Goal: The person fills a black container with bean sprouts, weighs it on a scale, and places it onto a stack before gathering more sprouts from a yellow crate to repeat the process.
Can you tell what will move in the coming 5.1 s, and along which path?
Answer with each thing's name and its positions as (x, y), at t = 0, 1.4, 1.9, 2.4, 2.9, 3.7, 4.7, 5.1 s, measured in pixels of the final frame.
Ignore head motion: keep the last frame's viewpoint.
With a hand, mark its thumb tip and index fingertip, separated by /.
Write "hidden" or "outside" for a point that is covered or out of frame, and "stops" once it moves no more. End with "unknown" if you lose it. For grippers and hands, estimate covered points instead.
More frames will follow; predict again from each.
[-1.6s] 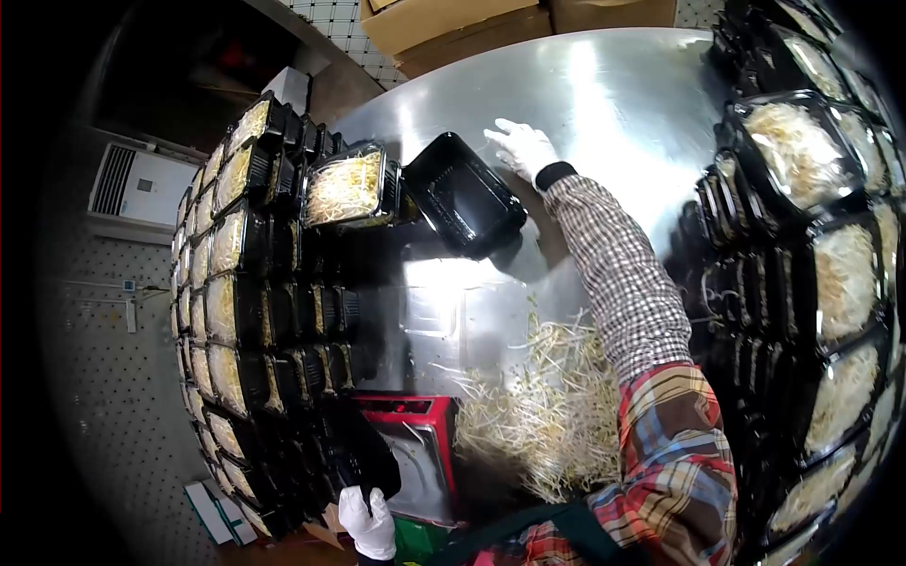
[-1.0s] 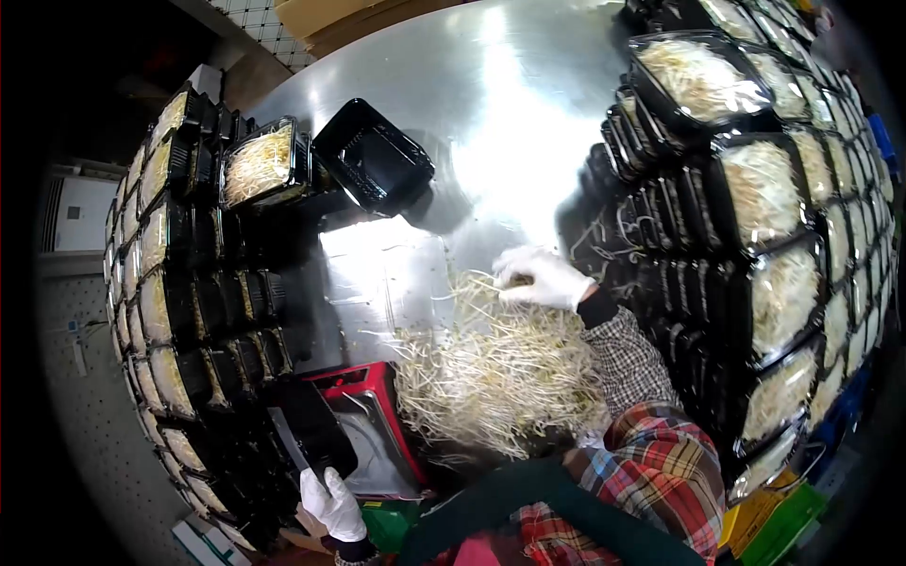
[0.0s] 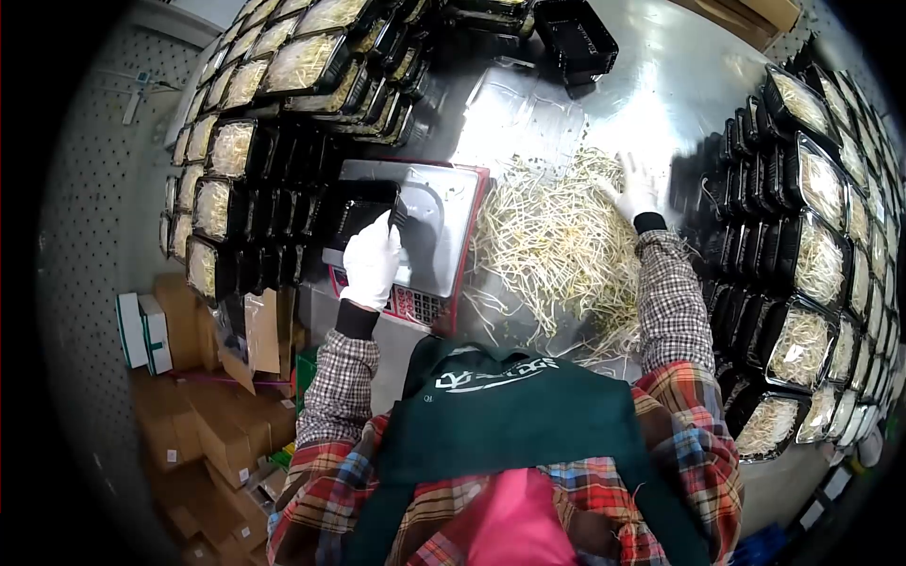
bunch of bean sprouts: (555, 243) (546, 268) (613, 275) (609, 295) (611, 285) (568, 290) (573, 259) (651, 268)
left hand: (393, 228)/(388, 210) (514, 275)/(524, 245) (577, 264)/(596, 237) (564, 293)/(592, 266) (546, 274)/(564, 253) (562, 275)/(591, 247) (566, 286)/(561, 281) (326, 242)/(302, 224)
right hand: (600, 183)/(623, 149) (562, 290)/(565, 242) (640, 309)/(657, 243) (652, 325)/(658, 285) (661, 315)/(667, 289) (562, 321)/(602, 275) (561, 293)/(611, 254) (627, 291)/(641, 269)

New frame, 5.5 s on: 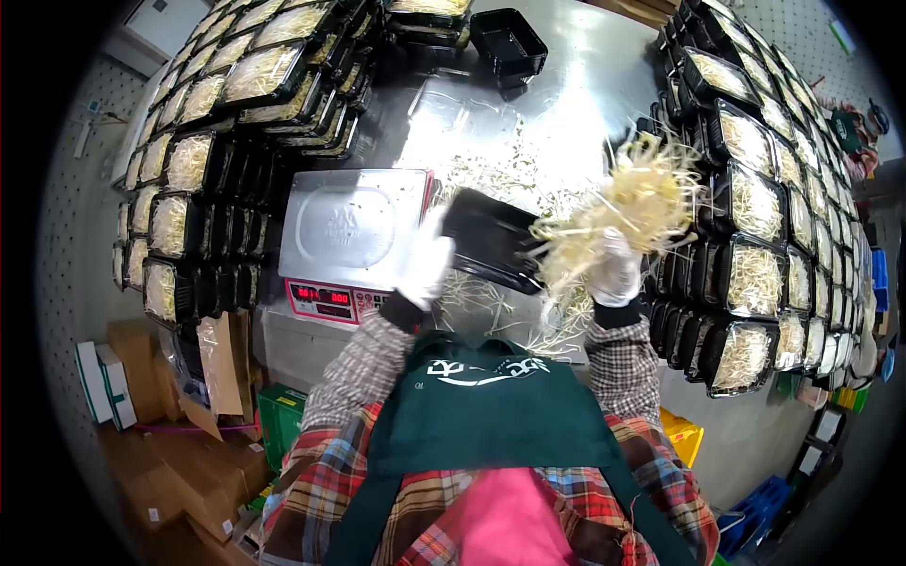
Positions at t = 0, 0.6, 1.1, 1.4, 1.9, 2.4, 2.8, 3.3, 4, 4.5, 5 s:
black plastic container: (495, 239) (530, 268) (524, 274) (523, 273) (316, 199) (335, 229) stops
bunch of bean sprouts: (623, 209) (523, 272) (515, 273) (523, 275) (320, 198) (337, 227) stops
small bunch of bean sprouts: hidden hidden hidden hidden (567, 265) (569, 246) (572, 242) (553, 250) (553, 261) (555, 284) (540, 307)
left hand: (447, 237)/(448, 202) (515, 288)/(521, 245) (485, 271)/(488, 239) (473, 265)/(471, 263) (265, 233)/(273, 223) (293, 254)/(301, 246) (348, 247)/(320, 206) (519, 270)/(521, 196) (543, 238)/(559, 209) (527, 293)/(547, 238) (511, 329)/(528, 273)
right hand: (601, 241)/(613, 201) (525, 279)/(524, 257) (528, 287)/(528, 254) (611, 256)/(607, 243) (474, 263)/(470, 250) (482, 200)/(483, 193) (512, 216)/(509, 199) (576, 248)/(591, 225) (560, 261)/(582, 220) (569, 309)/(607, 261) (539, 344)/(591, 303)

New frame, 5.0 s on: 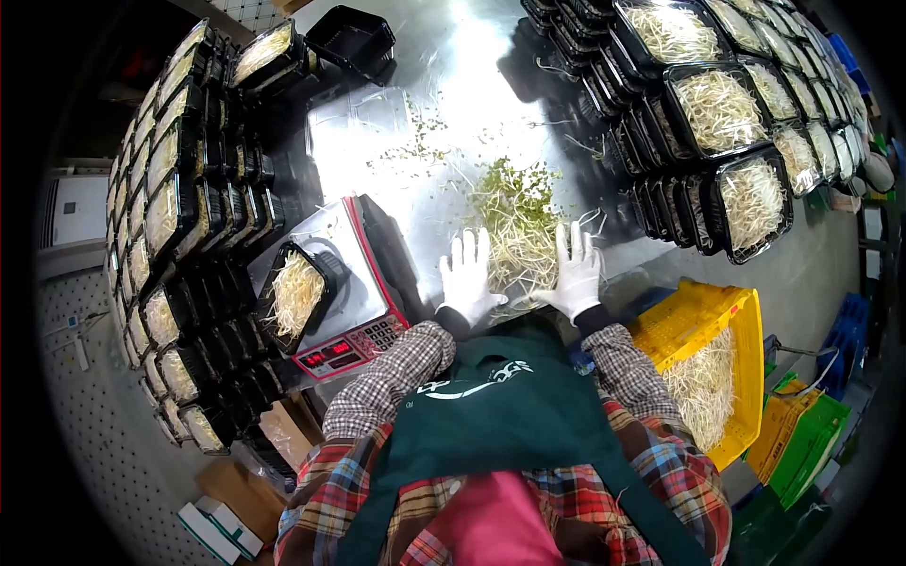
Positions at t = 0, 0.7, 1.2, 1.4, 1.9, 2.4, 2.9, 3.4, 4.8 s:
black plastic container: (351, 42) (351, 42) (351, 42) (351, 42) (351, 42) (351, 42) (351, 42) (344, 35) (427, 45)
small bunch of bean sprouts: (520, 255) (490, 258) (459, 255) (460, 263) (461, 258) (461, 243) (525, 220) (547, 177) (426, 44)
green husks and sprout scraps: (515, 191) (515, 191) (515, 191) (515, 191) (515, 191) (515, 191) (500, 207) stops
left hand: (501, 291)/(483, 232) (460, 281)/(431, 243) (461, 292)/(418, 252) (434, 280)/(419, 251) (430, 285)/(419, 262) (474, 277)/(484, 272) (468, 246)/(468, 220) (362, 59)/(348, 34) (389, 117)/(385, 89)
right hand: (538, 290)/(565, 225) (509, 306)/(556, 243) (486, 282)/(477, 234) (457, 244)/(438, 235) (482, 235)/(476, 232) (473, 274)/(484, 220) (524, 235)/(518, 209) (537, 191)/(533, 171) (524, 65)/(528, 40)

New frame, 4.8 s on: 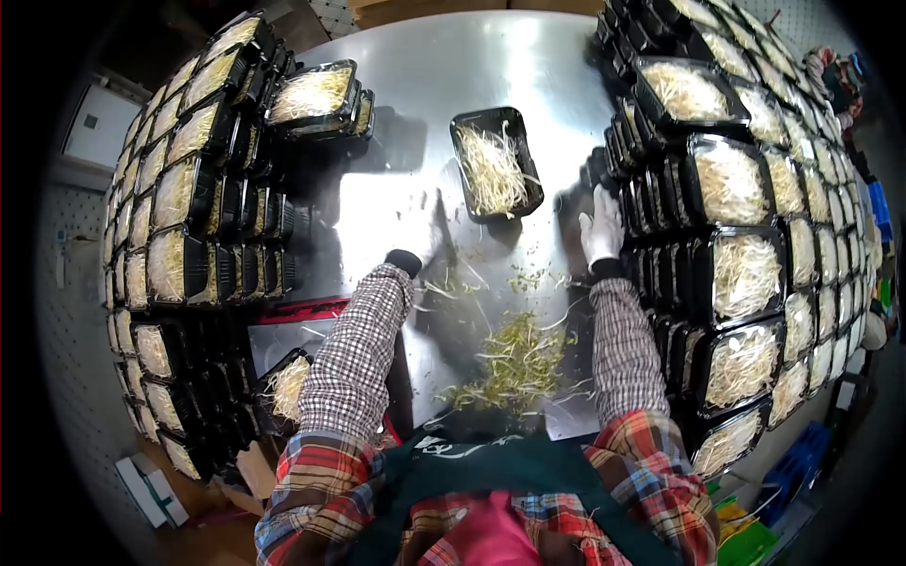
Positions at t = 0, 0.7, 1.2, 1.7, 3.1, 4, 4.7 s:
green husks and sprout scraps: (518, 361) (513, 362) (526, 387) (511, 397) hidden hidden hidden
large bunch of bean sprouts: hidden hidden hidden hidden (653, 487) (647, 503) (655, 543)
left hand: (430, 225)/(434, 190) (480, 316)/(466, 291) (513, 402)/(523, 372) (528, 419)/(535, 392) (641, 485)/(677, 468) (652, 497)/(652, 490) (646, 558)/(664, 534)
right hand: (584, 215)/(599, 187) (571, 325)/(587, 302) (546, 396)/(565, 375) (524, 390)/(528, 376) (647, 496)/(658, 487) (642, 516)/(652, 501) (630, 562)/(671, 530)

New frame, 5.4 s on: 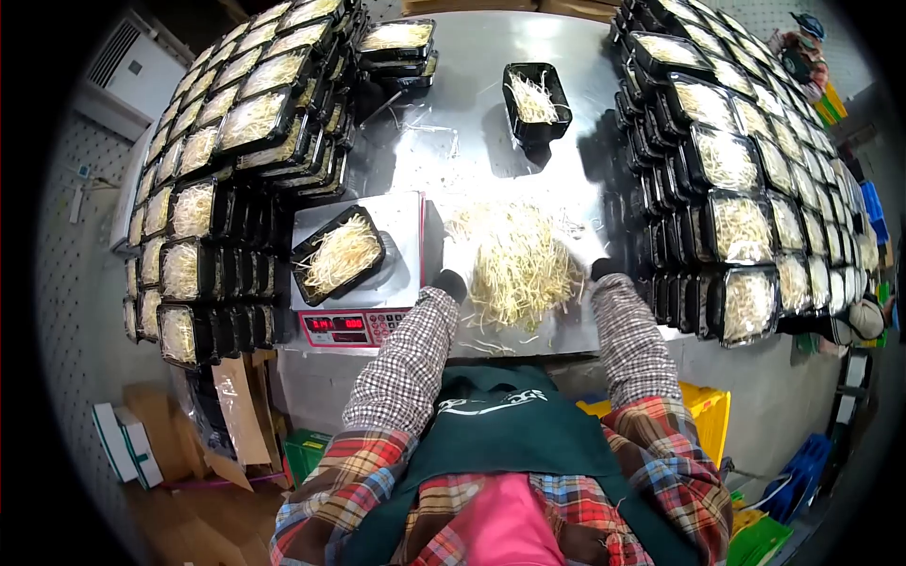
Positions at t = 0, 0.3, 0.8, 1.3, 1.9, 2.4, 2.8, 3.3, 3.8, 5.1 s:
large bunch of bean sprouts: (515, 258) (524, 256) (529, 254) (526, 259) (529, 255) (532, 252) (531, 248) (526, 253) (531, 245) (543, 226)
left hand: (489, 237)/(482, 224) (487, 238)/(485, 219) (490, 239)/(490, 224) (503, 234)/(502, 224) (523, 233)/(522, 223) (503, 226)/(500, 214) (505, 228)/(506, 220) (507, 227)/(505, 215) (507, 226)/(501, 238) (535, 205)/(535, 184)
right hand: (548, 233)/(554, 223) (571, 231)/(563, 211) (571, 234)/(570, 209) (548, 230)/(552, 213) (528, 240)/(534, 216) (553, 225)/(559, 208) (556, 230)/(560, 204) (544, 232)/(556, 215) (546, 229)/(572, 199) (567, 246)/(572, 206)

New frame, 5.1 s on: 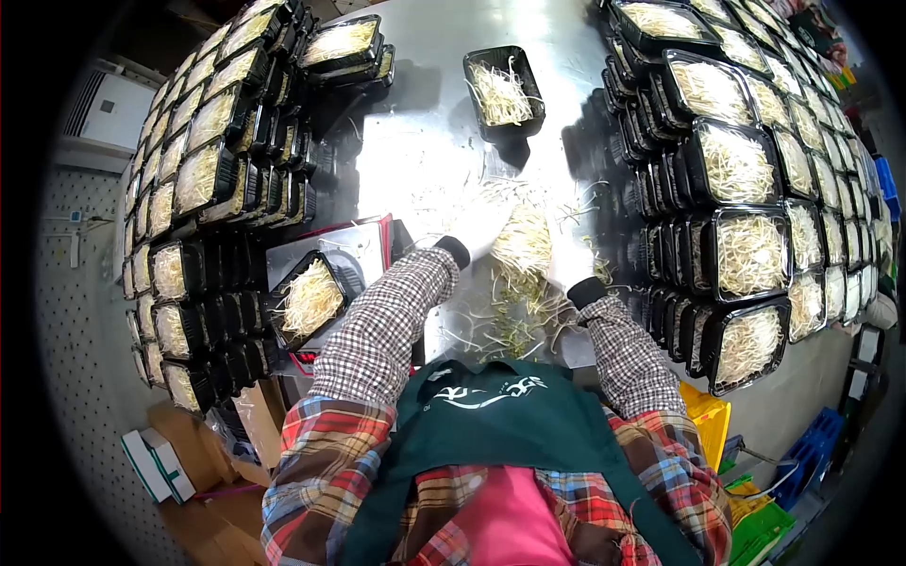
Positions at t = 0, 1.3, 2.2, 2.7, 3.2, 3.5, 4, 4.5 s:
large bunch of bean sprouts: (521, 241) (499, 255) (490, 281) (496, 266) (500, 272) (500, 277) (507, 297) (495, 297)
handful of bean sprouts: hidden hidden hidden hidden (563, 278) (548, 275) (584, 405) (563, 458)
left hand: (511, 219)/(510, 192) (474, 287)/(479, 265) (470, 262)/(460, 233) (473, 304)/(476, 274) (472, 302)/(492, 278) (453, 312)/(468, 268) (468, 300)/(500, 280) (454, 363)/(465, 339)
right hand: (549, 261)/(553, 215) (539, 299)/(529, 262) (521, 300)/(513, 269) (537, 299)/(531, 282) (584, 292)/(582, 261) (548, 295)/(543, 271) (571, 420)/(572, 399) (542, 464)/(559, 460)

